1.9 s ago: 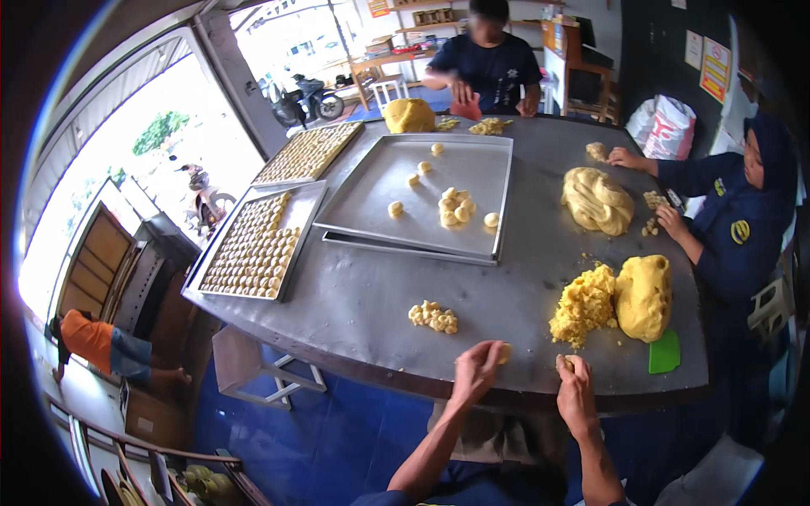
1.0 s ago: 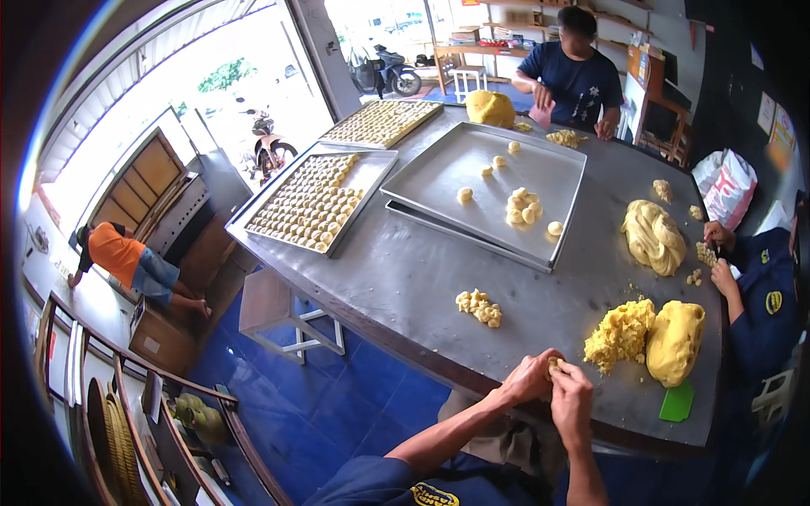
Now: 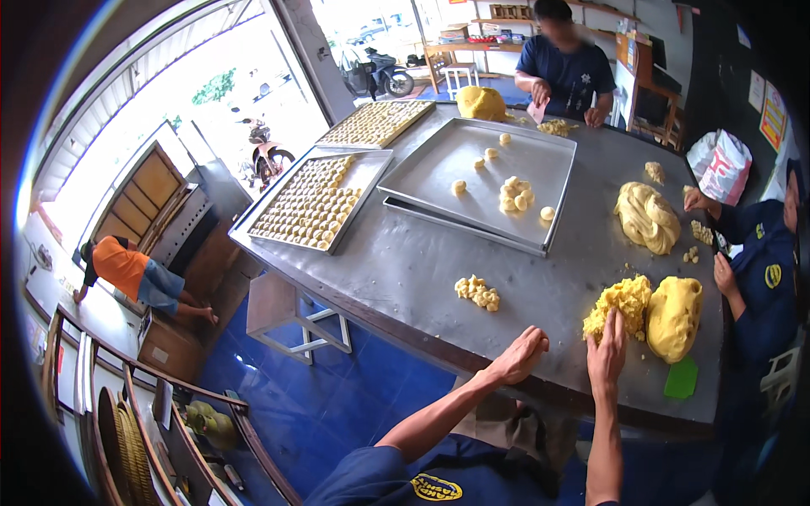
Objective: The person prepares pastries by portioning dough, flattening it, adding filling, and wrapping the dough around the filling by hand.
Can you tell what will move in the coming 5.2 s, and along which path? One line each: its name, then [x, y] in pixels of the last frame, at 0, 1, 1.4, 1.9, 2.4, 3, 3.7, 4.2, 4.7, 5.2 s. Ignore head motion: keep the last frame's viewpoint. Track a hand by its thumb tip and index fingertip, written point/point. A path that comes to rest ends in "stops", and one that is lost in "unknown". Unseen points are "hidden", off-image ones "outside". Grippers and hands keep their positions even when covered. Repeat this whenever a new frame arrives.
small dough piece: hidden hidden hidden hidden hidden [527, 348] [533, 345] [572, 336] [560, 334] [555, 346]
pinch of yellow filling: hidden hidden hidden [609, 344] [610, 344] [611, 344] [614, 357] [580, 336] [584, 340] hidden
left hand: [547, 346]/[546, 343] [523, 343]/[533, 330] [493, 300]/[491, 288] [495, 296]/[502, 289] [551, 309]/[540, 298] [555, 320]/[554, 312] [533, 334]/[530, 328] [573, 327]/[575, 321] [553, 319]/[558, 320] [563, 351]/[559, 338]
right hand: [593, 333]/[613, 305] [612, 343]/[618, 333] [607, 340]/[618, 330] [612, 348]/[623, 332] [610, 350]/[618, 332] [621, 353]/[618, 340] [618, 371]/[615, 352] [579, 344]/[585, 330] [580, 345]/[590, 326] [560, 351]/[561, 339]

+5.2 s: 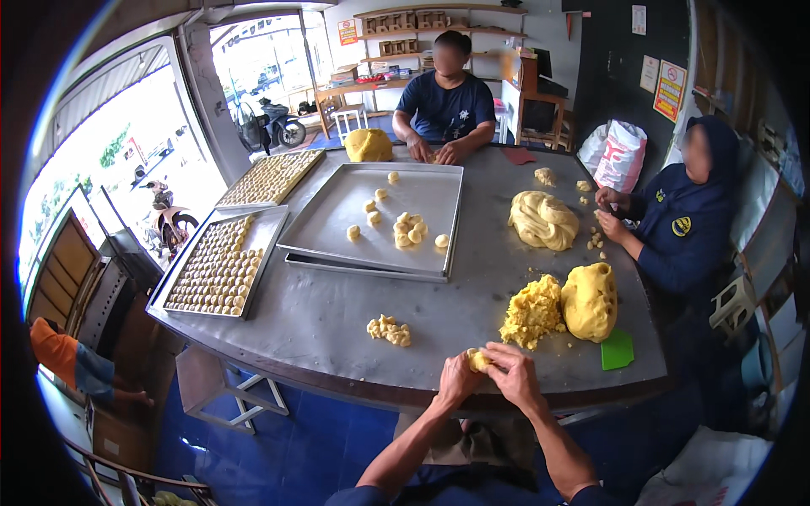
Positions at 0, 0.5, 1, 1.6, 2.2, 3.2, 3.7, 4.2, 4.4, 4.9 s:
small dough piece: [477, 361] [487, 364] hidden hidden [451, 360] hidden hidden hidden hidden hidden
left hand: [487, 363]/[480, 352] [497, 367]/[491, 357] [480, 350]/[477, 359] [480, 340]/[487, 339] [445, 343]/[444, 344] [375, 329]/[370, 323] [396, 322]/[398, 321] [434, 302]/[429, 305] [434, 305]/[433, 302] [437, 356]/[437, 343]
right hand: [483, 364]/[480, 352] [492, 355]/[494, 337] [502, 331]/[502, 306] [512, 331]/[513, 326] [540, 349]/[543, 337] [531, 351]/[541, 326] [541, 350]/[543, 333] [533, 348]/[540, 331] [541, 349]/[536, 333] [544, 354]/[550, 334]

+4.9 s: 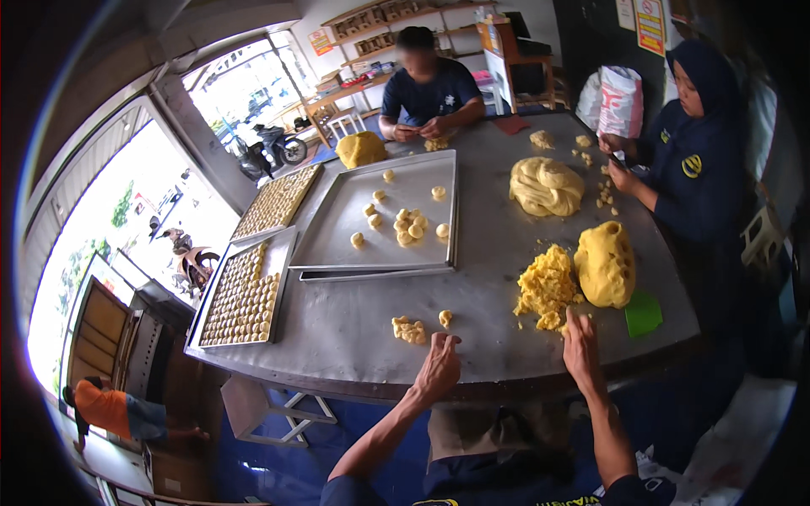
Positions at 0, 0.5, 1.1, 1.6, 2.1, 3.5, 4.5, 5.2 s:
small dough piece: hidden hidden hidden [466, 357] [517, 335] [484, 338] [457, 356] [436, 225]
pinch of yellow filling: [563, 329] [559, 328] [566, 336] [545, 335] [522, 333] hidden hidden hidden
pinch of yellow filling: hidden hidden hidden hidden hidden hidden [554, 315] [567, 328]
left hand: [457, 349]/[455, 336] [490, 326]/[483, 313] [479, 332]/[476, 324] [458, 353]/[457, 343] [502, 326]/[510, 326] [488, 335]/[490, 330] [460, 308]/[454, 309] [464, 320]/[460, 318]
right hand: [568, 332]/[571, 310] [565, 331]/[565, 315] [569, 359]/[569, 333] [570, 338]/[566, 318] [524, 339]/[520, 325] [563, 329]/[560, 314] [551, 325]/[548, 317] [567, 334]/[571, 311]

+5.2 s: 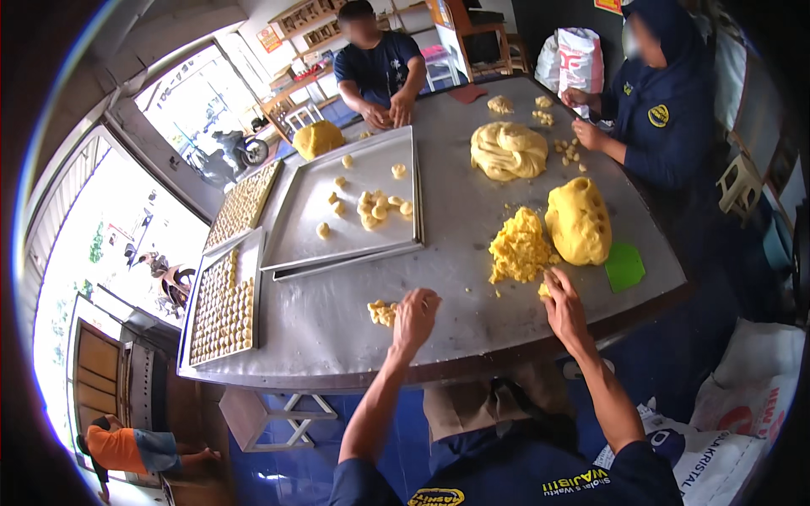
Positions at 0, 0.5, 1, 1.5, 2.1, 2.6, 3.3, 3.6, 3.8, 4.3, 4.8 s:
small dough piece: hidden hidden hidden hidden hidden [449, 332] [465, 331] [471, 326] [475, 331] [462, 330] [451, 304]
pinch of yellow filling: [545, 290] [546, 282] [537, 280] [537, 284] [499, 297] [466, 308] hidden hidden hidden hidden hidden
left hand: [437, 296]/[433, 294] [441, 286]/[433, 283] [425, 321]/[425, 297] [458, 291]/[448, 285] [452, 303]/[446, 295] [439, 328]/[436, 325] [484, 332]/[475, 325] [480, 324]/[474, 317] [489, 330]/[480, 319] [476, 309]/[482, 325] [442, 291]/[456, 293]
right hand: [546, 295]/[546, 272] [552, 288]/[548, 270] [547, 280]/[540, 276] [547, 288]/[542, 275] [550, 316]/[541, 294] [474, 324]/[467, 316] [476, 334]/[466, 323] [476, 331]/[468, 323] [481, 320]/[473, 296] [515, 234]/[526, 193] [527, 259]/[530, 250]

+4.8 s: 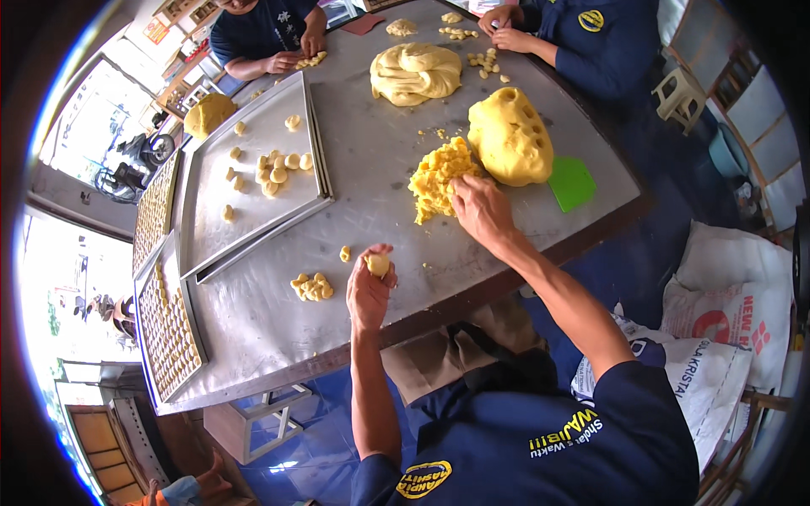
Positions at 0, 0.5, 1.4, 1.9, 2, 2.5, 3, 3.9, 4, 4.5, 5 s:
small dough piece: [346, 253] [346, 253] [346, 253] hidden hidden hidden hidden [427, 262] [424, 266] [421, 267] [418, 269]
left hand: [363, 252]/[379, 249] [381, 280]/[377, 273] [341, 281]/[328, 261] [386, 291]/[377, 282] [389, 284]/[377, 275] [387, 251]/[372, 239] [360, 254]/[346, 250] [413, 261]/[420, 257] [405, 258]/[413, 261] [424, 276]/[413, 271] [430, 270]/[422, 272]
right hand: [453, 192]/[454, 181] [473, 228]/[461, 201] [477, 223]/[478, 190] [500, 217]/[487, 191] [502, 230]/[491, 206] [498, 222]/[490, 219] [495, 223]/[483, 209] [444, 268]/[430, 247] [438, 270]/[426, 256] [416, 284]/[402, 271] [422, 259]/[405, 237]

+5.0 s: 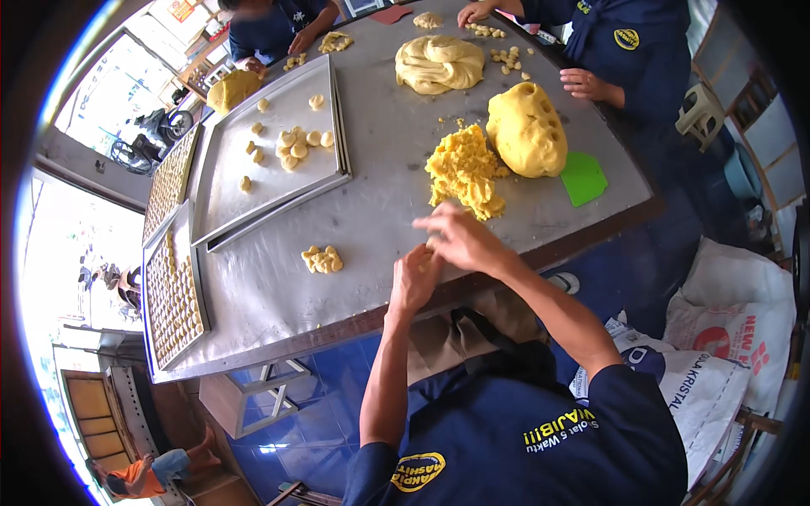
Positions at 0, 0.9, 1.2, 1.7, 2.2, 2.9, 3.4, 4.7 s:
small dough piece: [432, 245] [402, 257] [392, 260] [389, 267] [353, 225] [305, 166] stops
left hand: [444, 248]/[435, 250] [390, 244]/[401, 247] [389, 254]/[386, 247] [373, 216]/[368, 216] [309, 249]/[309, 242] [377, 265]/[375, 253] [407, 217]/[387, 206] [386, 250]/[392, 246]
right hand: [437, 237]/[422, 213] [489, 217]/[485, 188] [489, 214]/[488, 185] [487, 215]/[488, 181] [488, 208]/[490, 184] [506, 221]/[499, 194] [505, 211]/[507, 183] [445, 267]/[432, 253]

